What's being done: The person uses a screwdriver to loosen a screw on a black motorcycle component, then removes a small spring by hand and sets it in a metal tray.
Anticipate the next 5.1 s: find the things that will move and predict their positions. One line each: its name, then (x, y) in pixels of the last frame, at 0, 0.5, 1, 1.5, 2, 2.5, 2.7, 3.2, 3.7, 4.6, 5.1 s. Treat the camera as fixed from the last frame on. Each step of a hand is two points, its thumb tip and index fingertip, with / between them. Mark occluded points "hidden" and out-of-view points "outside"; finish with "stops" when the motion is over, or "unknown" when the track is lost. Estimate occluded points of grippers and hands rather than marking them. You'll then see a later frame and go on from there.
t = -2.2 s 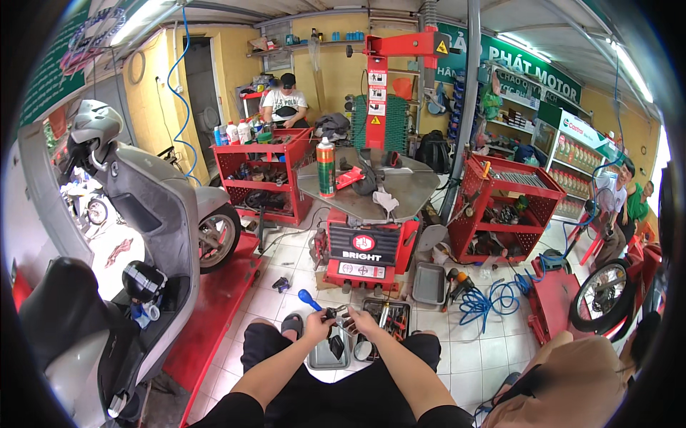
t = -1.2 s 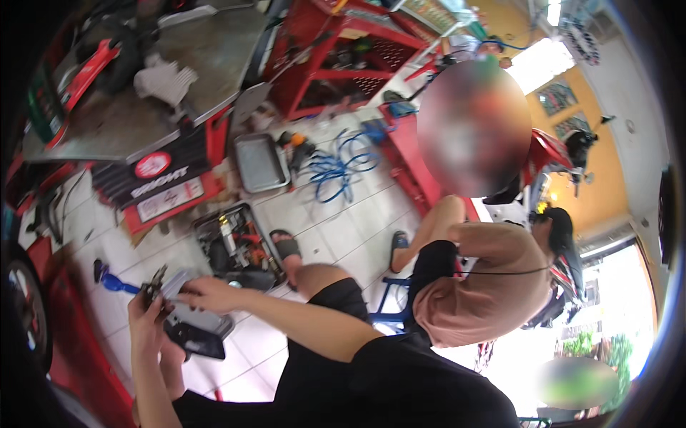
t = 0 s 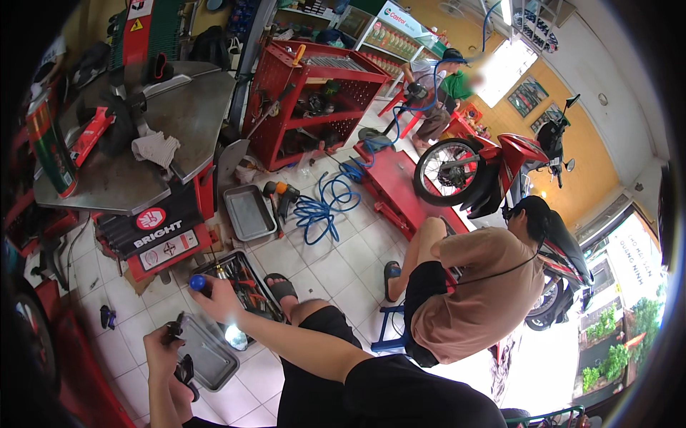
blue-handled screwdriver: (199, 284) (198, 288) (208, 299) (196, 314) (195, 341) (202, 346) (199, 348) (202, 342) (202, 330) (198, 296) (215, 296)
black motorcycle mirror with mounting bracket: (179, 351) (173, 345) (181, 333) (182, 348) (189, 372) (200, 384) (202, 384) (202, 383) (202, 384) (211, 369) (216, 374)
left hand: (179, 346)/(176, 332) (166, 327)/(162, 321) (154, 317)/(163, 312) (149, 327)/(163, 320) (144, 333)/(170, 335) (170, 342)/(183, 348) (165, 337)/(184, 353) (163, 333)/(179, 347) (170, 331)/(195, 347) (173, 318)/(196, 332) (173, 320)/(193, 331)
right hand: (193, 290)/(196, 283) (186, 293)/(191, 299) (195, 299)/(202, 309) (191, 322)/(190, 304) (188, 357)/(178, 328) (191, 349)/(197, 338) (194, 355)/(196, 338) (187, 342)/(196, 333) (184, 326)/(203, 326) (178, 296)/(193, 302) (188, 290)/(195, 295)

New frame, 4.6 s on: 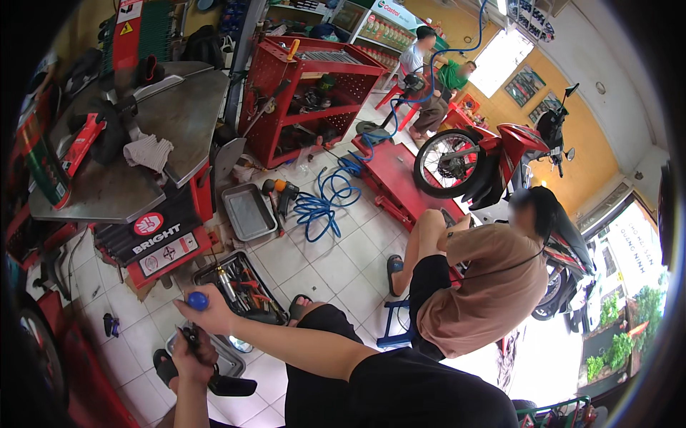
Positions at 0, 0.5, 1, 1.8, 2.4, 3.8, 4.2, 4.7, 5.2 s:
blue-handled screwdriver: (197, 302) (214, 301) (191, 321) (192, 311) (186, 315) (198, 309) (195, 306) (203, 304) (204, 310)
black motorcycle mirror with mounting bracket: (215, 376) (221, 380) (206, 379) (203, 389) (207, 390) (205, 390) (204, 386) (213, 386) (203, 396)
left hand: (174, 326)/(198, 339) (173, 328)/(194, 338) (161, 333)/(176, 339) (166, 330)/(186, 351) (174, 333)/(194, 350) (178, 329)/(196, 357) (174, 327)/(194, 351) (178, 331)/(202, 354) (187, 335)/(204, 361)
right hand: (177, 303)/(192, 308) (187, 297)/(194, 301) (171, 309)/(185, 318) (176, 313)/(188, 317) (172, 320)/(186, 315) (184, 321)/(198, 323) (179, 317)/(194, 320) (183, 313)/(195, 315) (190, 325)/(197, 320)

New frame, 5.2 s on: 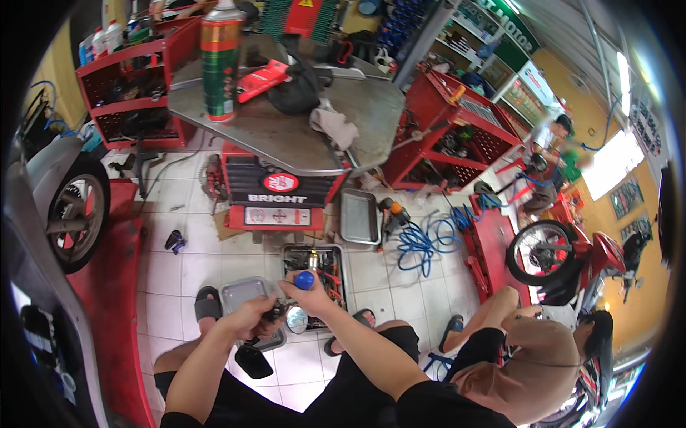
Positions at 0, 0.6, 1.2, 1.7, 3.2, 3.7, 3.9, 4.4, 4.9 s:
blue-handled screwdriver: (303, 280) (320, 273) (326, 272) (310, 274) (300, 286) (296, 274) (286, 273) (292, 272) (297, 276)
black motorcycle mirror with mounting bracket: (255, 348) (274, 340) (284, 341) (268, 327) (248, 281) (252, 274) (248, 278) (248, 313) (263, 326)
left hand: (279, 292)/(279, 320) (280, 281)/(290, 306) (276, 273)/(290, 299) (252, 261)/(268, 284) (198, 243)/(222, 240) (223, 250)/(227, 247) (215, 251)/(220, 242) (248, 270)/(255, 274) (253, 276)/(270, 283)
right hand: (281, 284)/(290, 284) (298, 266)/(310, 279) (308, 261)/(315, 276) (289, 263)/(290, 271) (275, 288)/(275, 288) (279, 276)/(290, 279) (273, 274)/(281, 278) (277, 270)/(280, 262) (277, 270)/(278, 274)

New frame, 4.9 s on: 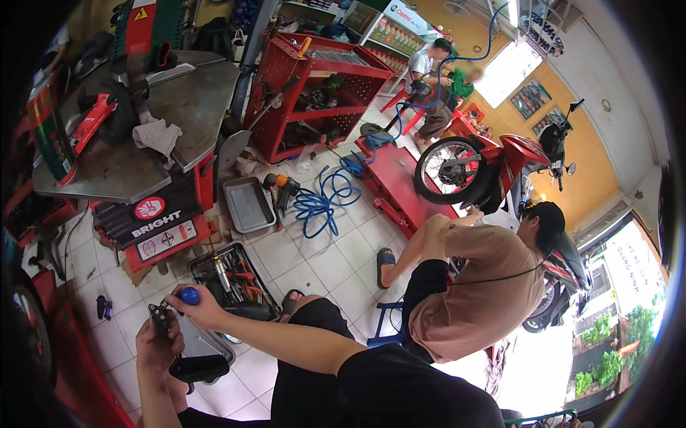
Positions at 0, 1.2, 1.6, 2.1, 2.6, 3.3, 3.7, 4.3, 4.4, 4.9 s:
blue-handled screwdriver: (188, 296) (189, 303) (189, 308) (201, 296) (200, 294) (201, 304) (201, 310) (188, 305) (180, 309) (185, 315)
black motorcycle mirror with mounting bracket: (183, 358) (197, 365) (194, 370) (205, 371) (201, 358) (196, 360) (204, 364) (212, 372) (207, 371) (204, 367)
left hand: (150, 316)/(169, 315) (165, 310)/(175, 330) (169, 313)/(176, 334) (176, 310)/(190, 334) (166, 308)/(182, 326) (169, 312)/(186, 330) (171, 309)/(188, 328) (184, 317)/(201, 338) (176, 319)/(192, 338) (158, 317)/(171, 332)
right hand: (167, 300)/(173, 303) (171, 306)/(179, 307) (174, 315)/(182, 314) (180, 306)/(194, 314) (177, 300)/(188, 311) (177, 306)/(191, 311) (180, 304)/(186, 304) (183, 315)/(187, 303) (179, 316)/(179, 304) (174, 307)/(186, 311)

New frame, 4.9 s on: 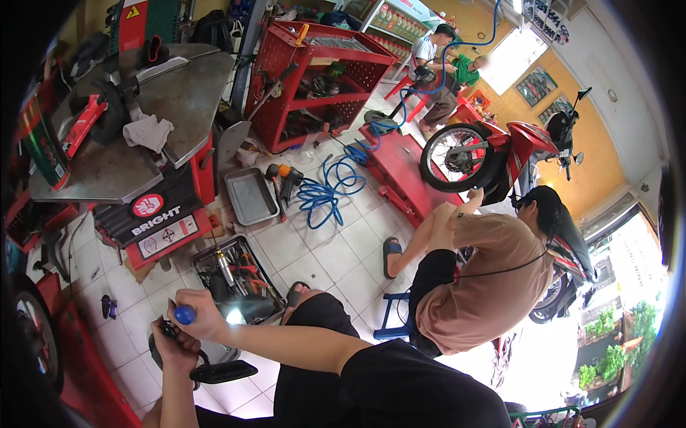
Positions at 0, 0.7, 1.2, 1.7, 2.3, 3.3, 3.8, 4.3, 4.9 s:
blue-handled screwdriver: (184, 315) (199, 283) (194, 299) (205, 277) (173, 297) (171, 303) (181, 309) (174, 316) (174, 310)
black motorcycle mirror with mounting bracket: (207, 365) (209, 366) (159, 339) (146, 338) (130, 352) (136, 356) (121, 319) (114, 319) (113, 317)
left hand: (159, 317)/(173, 331) (176, 310)/(194, 329) (106, 305)/(123, 303) (130, 312)/(117, 298) (119, 320)/(112, 306) (118, 316)/(112, 309) (124, 322)/(114, 314) (120, 322)/(112, 314) (118, 319)/(112, 313)
right hand: (173, 307)/(186, 310) (178, 285)/(191, 296) (174, 313)/(181, 312) (201, 268)/(204, 266) (215, 305)/(190, 283) (207, 314)/(189, 292) (207, 312)/(193, 300) (196, 300)/(192, 305) (194, 288)/(192, 302)

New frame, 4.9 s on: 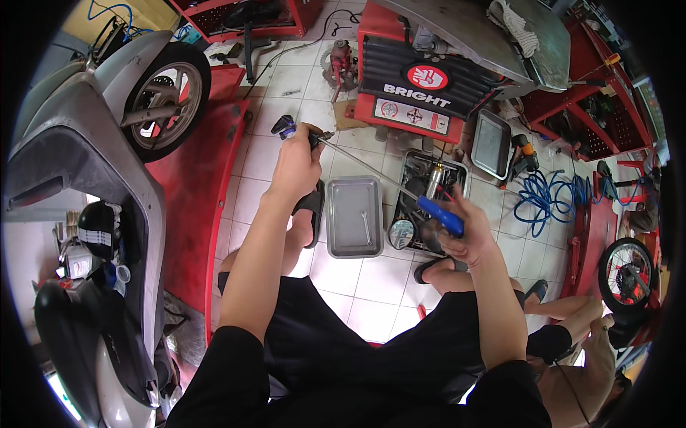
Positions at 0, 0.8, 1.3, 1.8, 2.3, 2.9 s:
blue-handled screwdriver: (405, 189) (414, 180) (432, 200) (420, 191) (421, 188) (445, 189)
black motorcycle mirror with mounting bracket: (315, 141) (321, 138) (340, 231) (326, 211) hidden hidden
left hand: (320, 147)/(316, 137) (336, 149)/(332, 138) (351, 155)/(340, 146) (340, 159)/(332, 148) (335, 156)/(324, 147) (339, 152)/(326, 145)
right hand: (451, 191)/(427, 197) (451, 206)/(449, 187) (456, 203)/(456, 194) (446, 204)/(451, 200) (436, 195)/(443, 193) (452, 190)/(460, 179)

